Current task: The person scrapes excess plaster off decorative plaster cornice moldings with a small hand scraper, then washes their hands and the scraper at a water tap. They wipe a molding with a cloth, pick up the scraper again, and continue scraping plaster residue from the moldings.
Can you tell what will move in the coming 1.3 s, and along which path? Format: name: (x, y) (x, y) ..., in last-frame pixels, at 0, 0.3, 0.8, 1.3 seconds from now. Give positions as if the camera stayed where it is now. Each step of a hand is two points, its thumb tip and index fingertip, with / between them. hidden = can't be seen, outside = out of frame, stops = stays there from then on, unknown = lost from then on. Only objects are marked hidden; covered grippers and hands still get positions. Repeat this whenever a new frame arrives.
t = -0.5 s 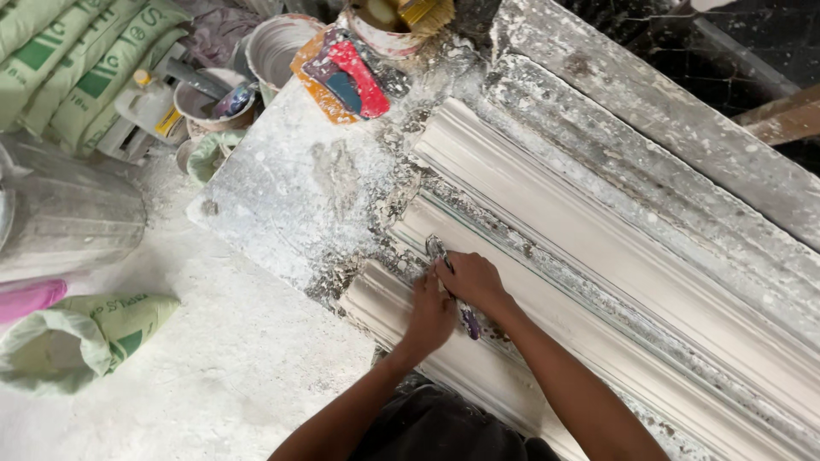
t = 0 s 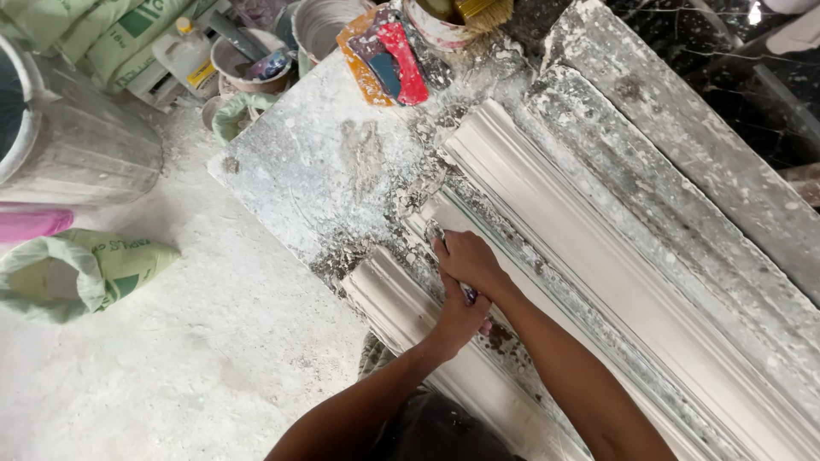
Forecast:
small metal hand scraper: (459, 279) (447, 272) (400, 264) (394, 218)
left hand: (491, 298)/(447, 264) (477, 287)/(432, 251) (408, 286)/(401, 248) (361, 223)/(390, 226)
right hand: (435, 242)/(454, 256) (426, 233)/(440, 245) (441, 257)/(437, 250) (540, 392)/(568, 379)

